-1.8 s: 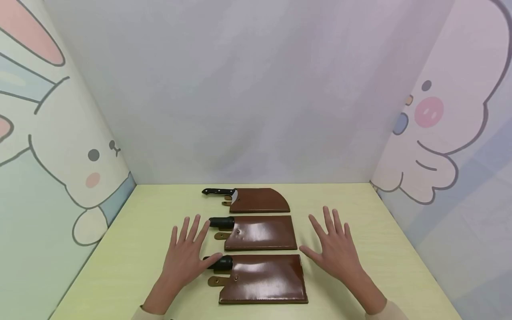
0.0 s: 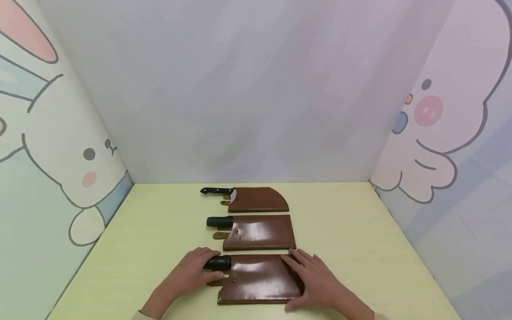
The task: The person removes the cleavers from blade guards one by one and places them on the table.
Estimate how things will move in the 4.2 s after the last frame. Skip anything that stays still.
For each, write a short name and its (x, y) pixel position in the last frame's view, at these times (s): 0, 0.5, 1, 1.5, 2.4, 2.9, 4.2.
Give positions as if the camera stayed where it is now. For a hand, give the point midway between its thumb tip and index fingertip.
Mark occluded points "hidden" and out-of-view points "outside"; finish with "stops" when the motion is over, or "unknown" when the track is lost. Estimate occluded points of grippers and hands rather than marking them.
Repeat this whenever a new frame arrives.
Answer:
right hand: (284, 284) (283, 286) (283, 285) (283, 285) (291, 277) (293, 275) (296, 279)

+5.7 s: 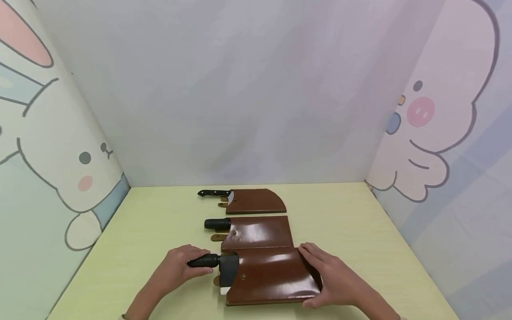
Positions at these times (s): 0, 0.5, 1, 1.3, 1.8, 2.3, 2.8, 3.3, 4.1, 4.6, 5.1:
large black-handled cleaver: (226, 266) (227, 268) (226, 271) (226, 271) (225, 272) (223, 273) (220, 274) (218, 275) (215, 278) stops
large brown leather blade guard: (273, 276) (276, 275) (279, 274) (281, 274) (282, 274) (285, 275) (285, 275) (287, 276) (289, 279) (291, 281) (294, 281)
left hand: (210, 267) (210, 266) (205, 267) (203, 267) (199, 268) (197, 269) (193, 270) (189, 270) (184, 274) (181, 276) (179, 276)
right hand: (302, 279) (304, 280) (307, 278) (309, 278) (310, 279) (313, 280) (313, 280) (315, 281) (317, 285) (318, 285) (322, 286)

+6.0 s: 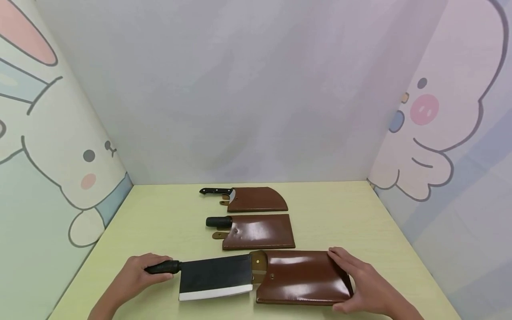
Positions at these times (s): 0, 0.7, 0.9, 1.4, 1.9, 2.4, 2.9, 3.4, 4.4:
large black-handled cleaver: (204, 276) (196, 282) stops
large brown leather blade guard: (304, 277) (315, 281) stops
left hand: (169, 274) (160, 279) (158, 280) (158, 280) (160, 279) (160, 280) (161, 279) (167, 257) (209, 227)
right hand: (332, 284) (343, 285) (346, 287) (347, 288) (345, 287) (344, 286) (343, 287) (336, 273) (301, 239)

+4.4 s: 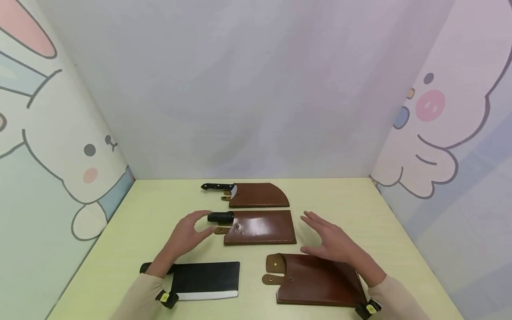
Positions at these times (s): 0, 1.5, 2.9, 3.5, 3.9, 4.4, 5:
left hand: (211, 222) (225, 221) (226, 223) (227, 219) stops
right hand: (303, 235) (276, 231) (281, 229) (283, 225) stops

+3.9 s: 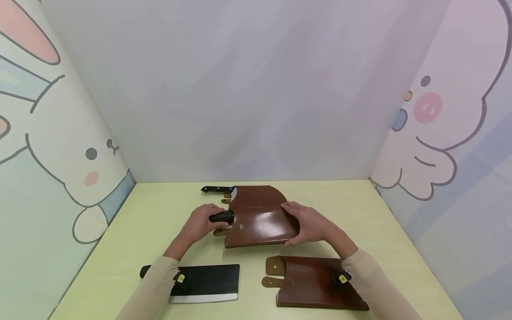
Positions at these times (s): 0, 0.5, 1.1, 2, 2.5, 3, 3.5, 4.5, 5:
medium brown leather blade guard: (262, 226) (262, 226) (263, 226) (266, 225) (267, 224) (269, 225) (272, 225) (277, 225) (279, 225)
left hand: (226, 222) (225, 222) (223, 221) (219, 221) (217, 219) (212, 220) (208, 220) (202, 220) (198, 220)
right hand: (284, 227) (284, 228) (285, 227) (287, 228) (289, 228) (291, 228) (293, 227) (297, 227) (300, 228)

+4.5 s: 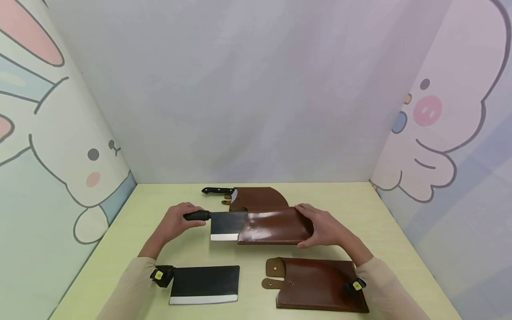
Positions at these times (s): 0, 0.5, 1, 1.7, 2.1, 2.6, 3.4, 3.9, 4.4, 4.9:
medium black-handled cleaver: (224, 224) (221, 224) (219, 226) (214, 226) (209, 228) (204, 232) (201, 237) stops
medium brown leather blade guard: (277, 226) (279, 226) (282, 228) (288, 229) (293, 228) (300, 230) (305, 233) stops
left hand: (202, 220) (199, 221) (194, 222) (186, 224) (180, 225) (175, 228) (172, 233) (173, 235) (173, 235) (177, 226)
right hand: (298, 228) (300, 229) (303, 231) (309, 232) (315, 232) (322, 233) (326, 236) (325, 238) (327, 237) (324, 227)

